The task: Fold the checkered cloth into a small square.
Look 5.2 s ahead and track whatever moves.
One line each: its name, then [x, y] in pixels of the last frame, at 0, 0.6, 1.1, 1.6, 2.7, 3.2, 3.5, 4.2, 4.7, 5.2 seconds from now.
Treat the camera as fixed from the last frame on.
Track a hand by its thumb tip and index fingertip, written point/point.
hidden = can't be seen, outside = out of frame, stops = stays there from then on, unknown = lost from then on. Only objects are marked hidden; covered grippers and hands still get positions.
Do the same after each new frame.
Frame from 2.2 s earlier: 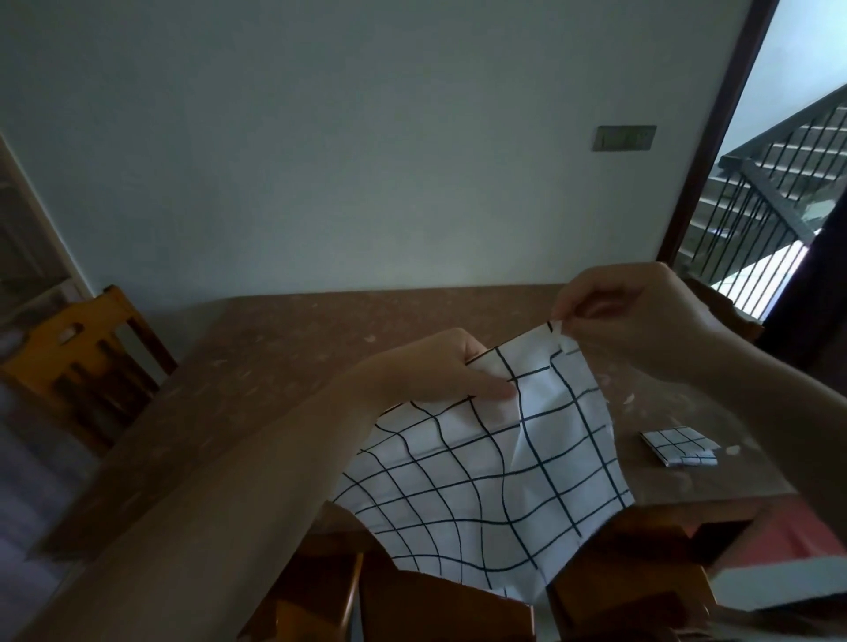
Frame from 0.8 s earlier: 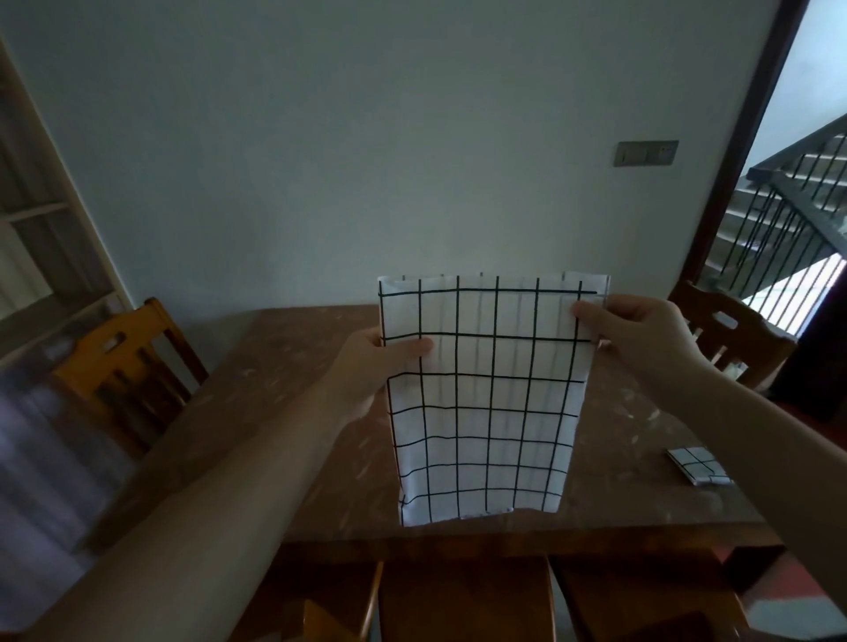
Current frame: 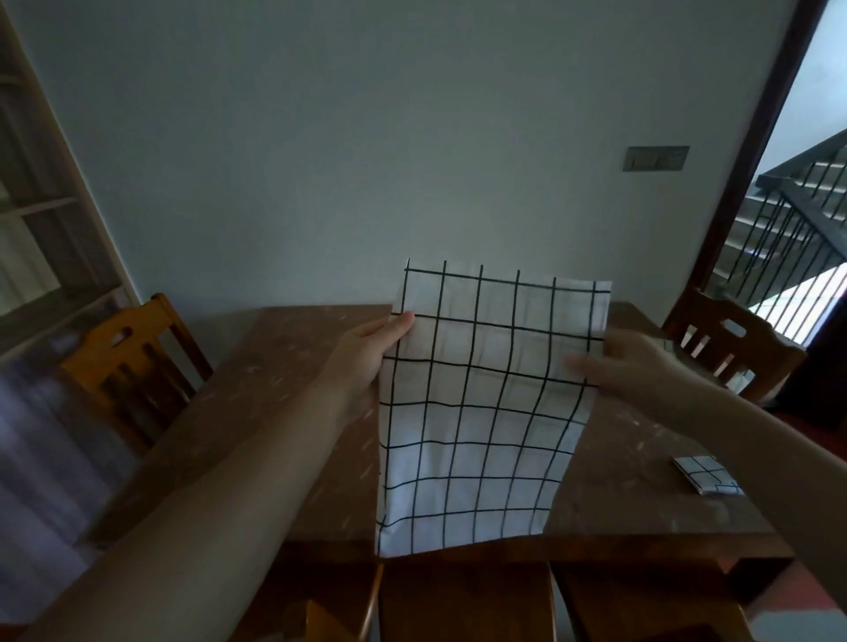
white checkered cloth: [483, 404] [515, 482] [524, 458] [529, 433] [546, 439] [537, 436] [520, 413] [523, 461] [540, 459] [542, 455]
left hand: [413, 314]/[428, 328] [438, 380]/[440, 387] [438, 416]/[430, 356] [447, 413]/[436, 337] [478, 381]/[464, 353] [458, 382]/[468, 355] [451, 378]/[457, 343] [474, 394]/[450, 334] [477, 373]/[489, 376] [489, 369]/[498, 370]
right hand: [557, 358]/[557, 367] [569, 425]/[555, 408] [574, 390]/[590, 360] [592, 373]/[601, 330] [614, 353]/[612, 341] [611, 371]/[601, 354] [595, 402]/[592, 388] [531, 396]/[537, 406] [562, 389]/[576, 311] [565, 374]/[571, 379]

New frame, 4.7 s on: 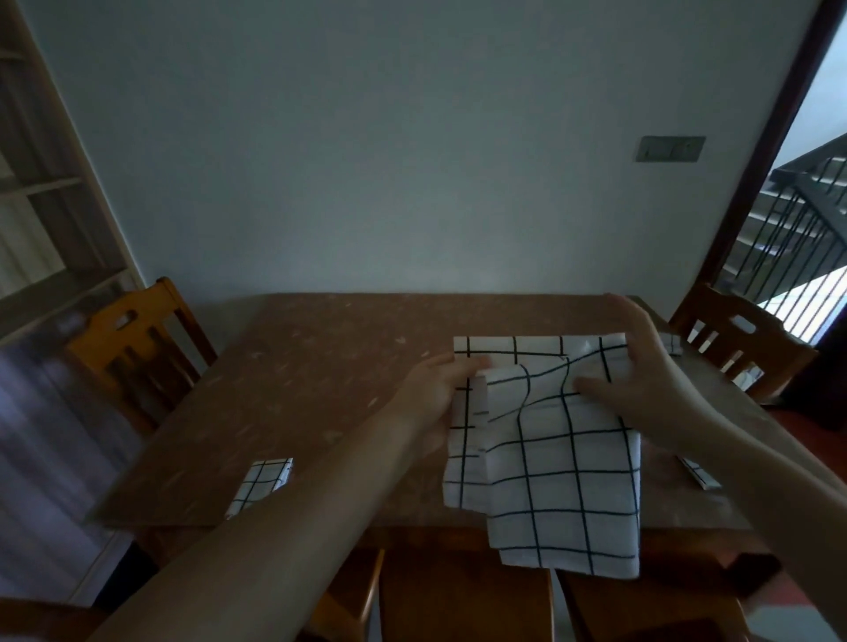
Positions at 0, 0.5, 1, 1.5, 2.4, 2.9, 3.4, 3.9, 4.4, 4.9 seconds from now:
white checkered cloth: [549, 450] [552, 446] [563, 425] [560, 442] [576, 452] [524, 425] [517, 393] [533, 427] [570, 449] [569, 440]
left hand: [486, 362]/[498, 366] [499, 358]/[508, 360] [535, 338]/[534, 363] [549, 360]/[578, 354] [547, 347]/[579, 359] [486, 338]/[510, 353] [456, 334]/[476, 346] [473, 353]/[481, 359] [547, 347]/[557, 359] [533, 300]/[546, 320]
right hand: [573, 381]/[590, 301] [578, 365]/[584, 370] [604, 339]/[607, 351] [566, 370]/[571, 359] [565, 349]/[568, 361] [585, 387]/[613, 415] [584, 358]/[592, 374] [596, 338]/[598, 315] [570, 369]/[559, 360] [589, 371]/[631, 422]

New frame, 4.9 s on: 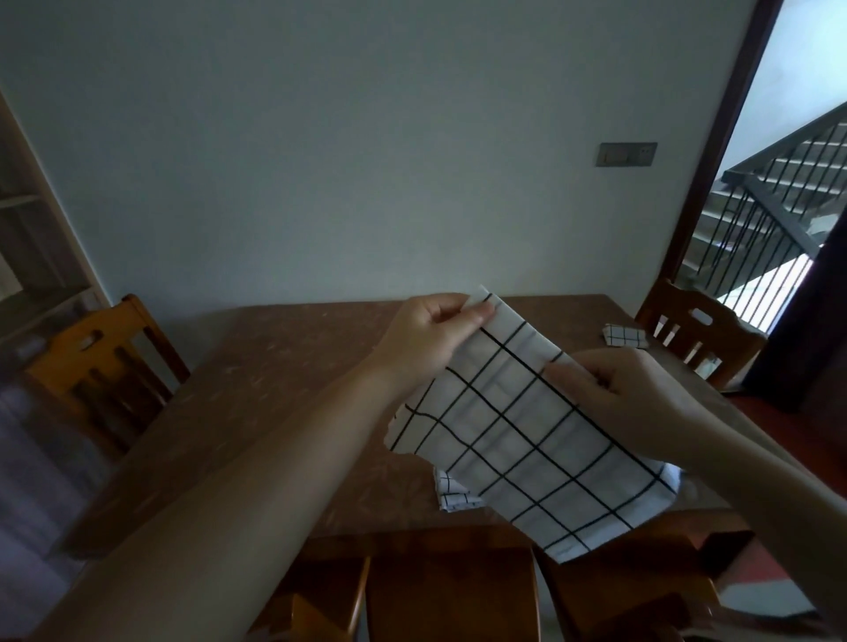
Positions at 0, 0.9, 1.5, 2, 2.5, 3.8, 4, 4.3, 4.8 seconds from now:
white checkered cloth: [529, 430] [546, 447] [491, 417] [487, 417] [517, 415] [506, 426] [505, 426] [512, 456] [517, 412]
left hand: [491, 300]/[505, 319] [473, 359]/[464, 366] [464, 351]/[451, 346] [438, 326]/[444, 316] [461, 381]/[469, 384] [446, 401]/[458, 395] [441, 400]/[448, 370] [465, 386]/[485, 360] [483, 372]/[500, 390]
right hand: [545, 364]/[585, 409] [574, 348]/[579, 383] [562, 350]/[556, 349] [576, 352]/[562, 347] [573, 346]/[557, 344] [583, 395]/[552, 402] [582, 404]/[554, 411] [533, 377]/[515, 394] [545, 343]/[532, 370]

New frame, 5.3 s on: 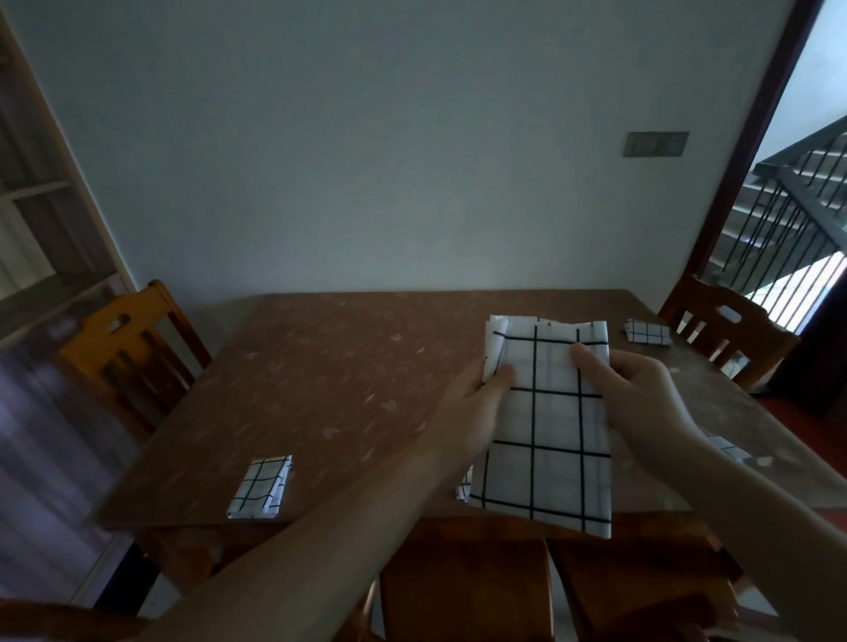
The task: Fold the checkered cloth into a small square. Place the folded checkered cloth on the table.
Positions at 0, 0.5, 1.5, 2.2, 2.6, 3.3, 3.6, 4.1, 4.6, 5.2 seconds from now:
white checkered cloth: [545, 424] [540, 412] [531, 414] [509, 382] [465, 422] [302, 506] [139, 551] outside [28, 420] [200, 366]
left hand: [511, 362]/[539, 364] [508, 394]/[513, 409] [497, 400]/[503, 409] [475, 370]/[482, 380] [461, 359]/[453, 369] [315, 475]/[304, 486] [132, 542]/[142, 544] outside [3, 430]/outside [179, 377]/[186, 375]
right hand: [574, 345]/[563, 377] [569, 410]/[556, 423] [590, 383]/[570, 402] [536, 381]/[523, 393] [486, 399]/[480, 394] [293, 416]/[300, 444] [121, 452]/[129, 472] outside [31, 435]/[27, 441] [203, 381]/[197, 387]

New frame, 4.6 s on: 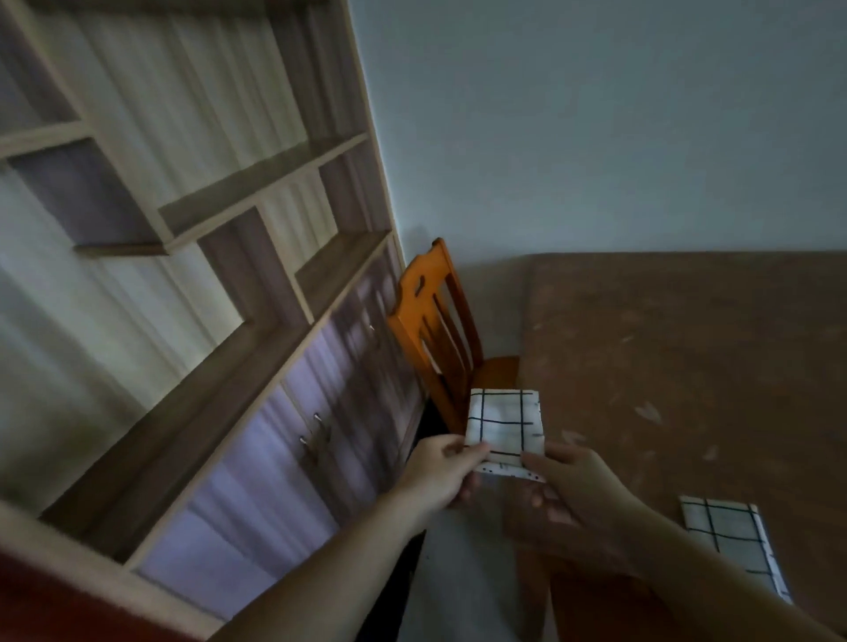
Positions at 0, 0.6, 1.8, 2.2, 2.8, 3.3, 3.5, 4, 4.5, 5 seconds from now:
white checkered cloth: [504, 430] [545, 348] [548, 331] stops
folded checkered cloth: [735, 545] [735, 545] [735, 545] [735, 545] [735, 545] [735, 545] [735, 545] [735, 545] [708, 541] [688, 535]
left hand: [488, 443]/[488, 462] [524, 359]/[525, 356] [534, 346]/[535, 342] [533, 345]/[533, 341] [552, 337]/[552, 319] [638, 447]/[620, 410] [671, 487]/[644, 445] [710, 559]/[675, 538] [709, 577]/[683, 565] [679, 565]/[662, 558]
right hand: [521, 455]/[513, 460] [563, 369]/[554, 375] [551, 349]/[556, 338] [551, 343]/[554, 333] [588, 341]/[603, 318] [770, 480]/[773, 438] [814, 536]/[798, 480] [797, 584]/[794, 603] [746, 564]/[738, 566] [729, 563]/[716, 546]

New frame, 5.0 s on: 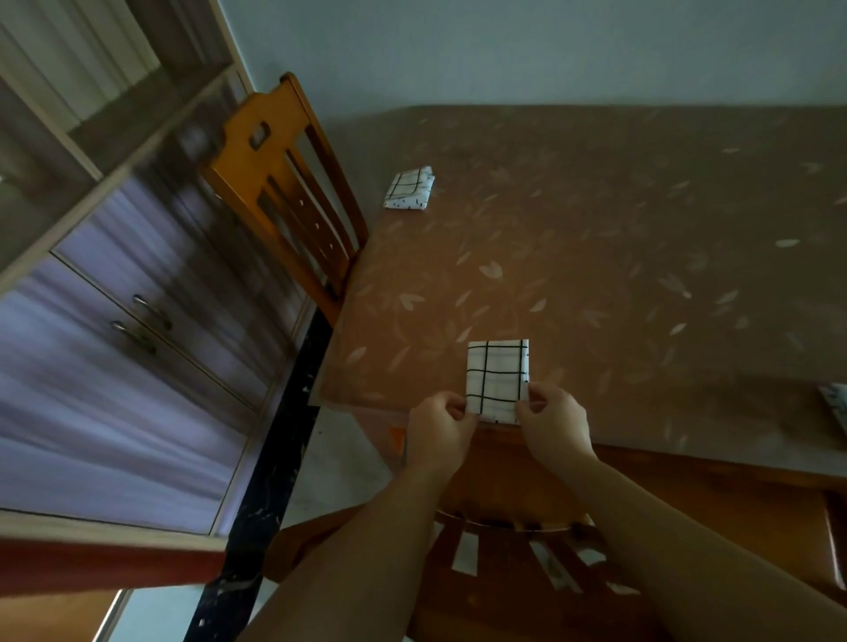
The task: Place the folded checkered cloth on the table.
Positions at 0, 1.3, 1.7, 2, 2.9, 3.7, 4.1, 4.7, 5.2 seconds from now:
folded checkered cloth: [836, 404] [836, 404] [836, 404] outside [844, 428] stops
left hand: [479, 407]/[467, 403] outside outside outside outside/[834, 438] outside outside outside outside
right hand: [524, 401]/[518, 388] outside outside outside outside outside outside outside outside

